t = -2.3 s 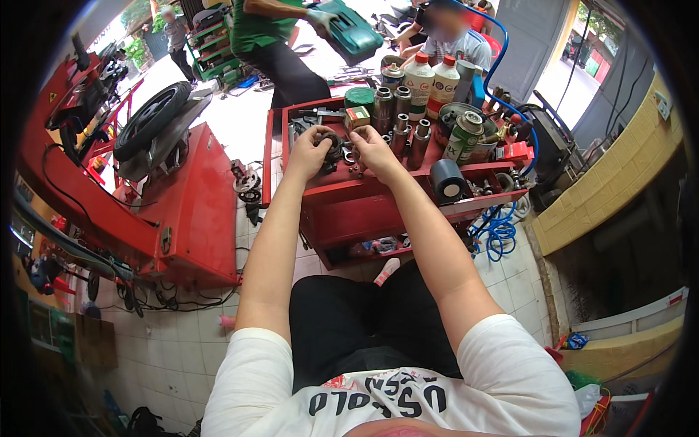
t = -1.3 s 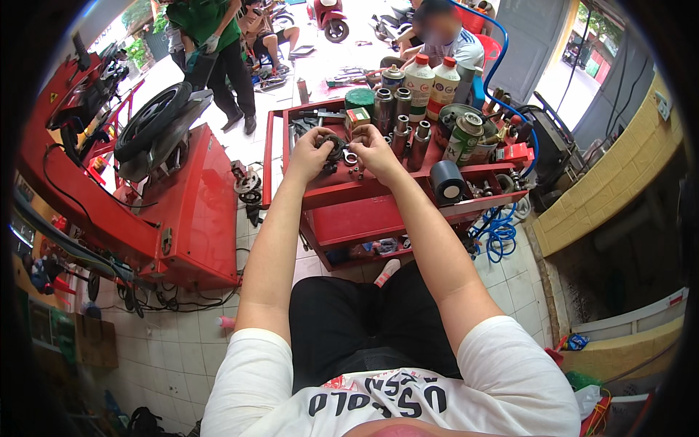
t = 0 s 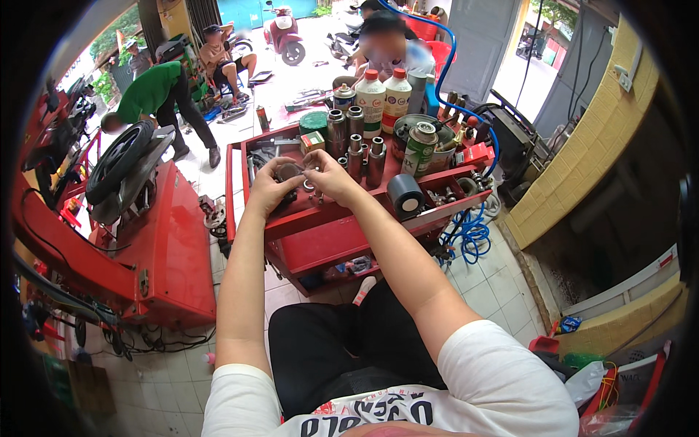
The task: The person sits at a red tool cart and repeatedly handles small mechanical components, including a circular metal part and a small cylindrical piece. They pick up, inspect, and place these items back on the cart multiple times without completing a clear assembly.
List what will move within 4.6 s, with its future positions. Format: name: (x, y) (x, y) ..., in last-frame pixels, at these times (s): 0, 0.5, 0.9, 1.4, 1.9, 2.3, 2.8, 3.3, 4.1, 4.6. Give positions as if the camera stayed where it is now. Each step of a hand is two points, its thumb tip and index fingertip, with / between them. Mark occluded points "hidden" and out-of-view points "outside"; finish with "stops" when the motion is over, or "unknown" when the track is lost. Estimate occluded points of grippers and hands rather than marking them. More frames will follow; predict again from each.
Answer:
dark cylindrical metal hub: (287, 176) (281, 175) (296, 178) (291, 177) (288, 175) (288, 176) (288, 176) (289, 177) (269, 172) (274, 171)
left hand: (301, 177)/(295, 165) (298, 177)/(288, 163) (304, 182)/(293, 168) (303, 180)/(290, 169) (301, 180)/(285, 169) (303, 180)/(287, 170) (303, 180)/(284, 167) (302, 182)/(286, 170) (283, 166)/(266, 164) (251, 161)/(259, 166)
right hand: (303, 171)/(303, 163) (300, 159)/(307, 159) (306, 166)/(307, 164) (301, 164)/(304, 161) (304, 162)/(307, 156) (308, 163)/(309, 158) (306, 165)/(307, 160) (305, 162)/(305, 161) (314, 164)/(316, 157) (307, 157)/(311, 162)

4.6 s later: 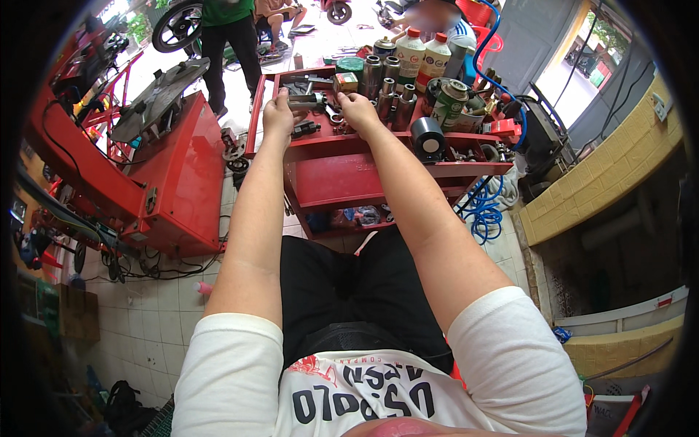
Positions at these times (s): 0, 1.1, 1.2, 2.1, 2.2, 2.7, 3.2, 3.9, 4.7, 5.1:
dark cylindrical metal hub: (303, 103) (297, 92) (293, 97) (291, 121) stops
left hand: (283, 89)/(289, 96) (313, 99)/(297, 91) (307, 104)/(293, 92) (303, 127)/(290, 114) stops
right hand: (337, 95)/(341, 102) (330, 99)/(334, 111) (330, 101)/(332, 112) (306, 120)/(303, 112) (307, 114)/(304, 107) (303, 106)/(301, 97) (311, 107)/(311, 99) (295, 102)/(302, 98) (295, 93)/(307, 101) (296, 90)/(306, 99)

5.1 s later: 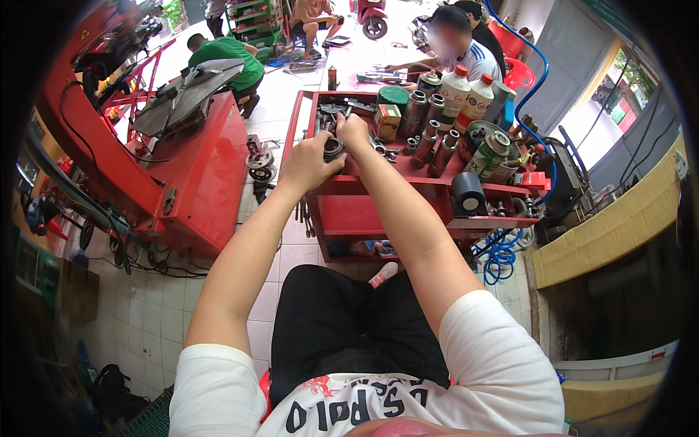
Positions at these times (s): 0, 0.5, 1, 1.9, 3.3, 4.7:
right hand: (336, 112)/(345, 124) (336, 115)/(345, 127) (350, 107)/(354, 118) (351, 109)/(341, 110) (335, 122)/(340, 137) (334, 116)/(329, 125)

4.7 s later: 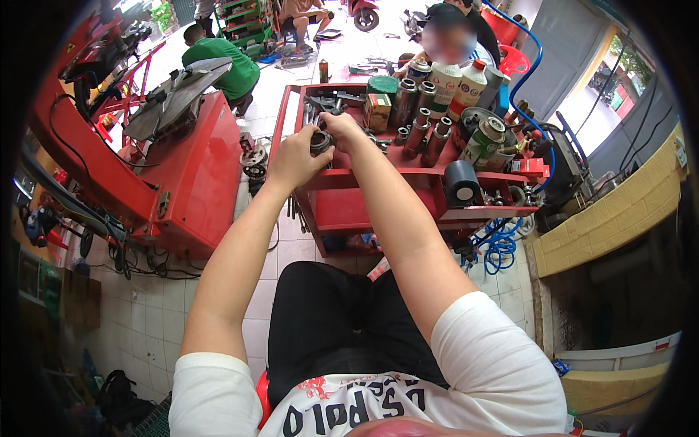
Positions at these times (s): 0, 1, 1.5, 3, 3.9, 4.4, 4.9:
right hand: (323, 109)/(318, 119) (327, 121)/(328, 122) (322, 123)/(326, 122) (334, 110)/(336, 107) (330, 114)/(339, 110) (349, 132)/(354, 126) (344, 147)/(347, 139)

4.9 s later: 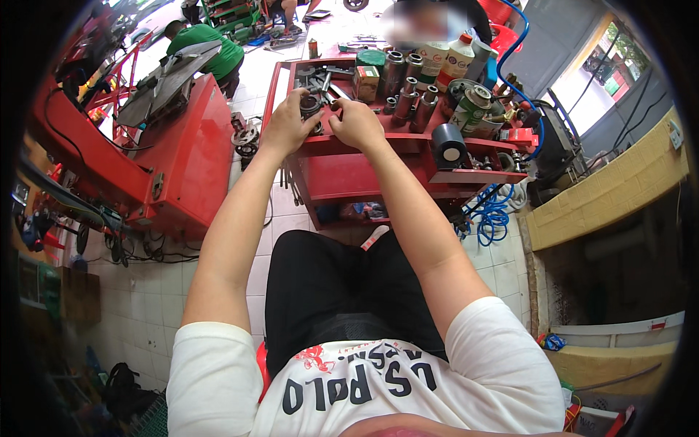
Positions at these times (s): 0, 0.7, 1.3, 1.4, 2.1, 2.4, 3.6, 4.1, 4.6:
left hand: (322, 112)/(305, 92) (319, 115)/(308, 86) (314, 106)/(305, 83) (315, 103)/(304, 81) (315, 105)/(306, 79) (316, 105)/(307, 79) (323, 108)/(325, 79) (353, 106)/(356, 96) (354, 100)/(352, 103)
right hand: (335, 117)/(337, 109) (335, 116)/(339, 112) (335, 117)/(339, 115) (334, 116)/(339, 114) (356, 96)/(355, 96) (367, 91)/(363, 91) (363, 108)/(370, 105) (364, 103)/(363, 99) (362, 106)/(361, 102)

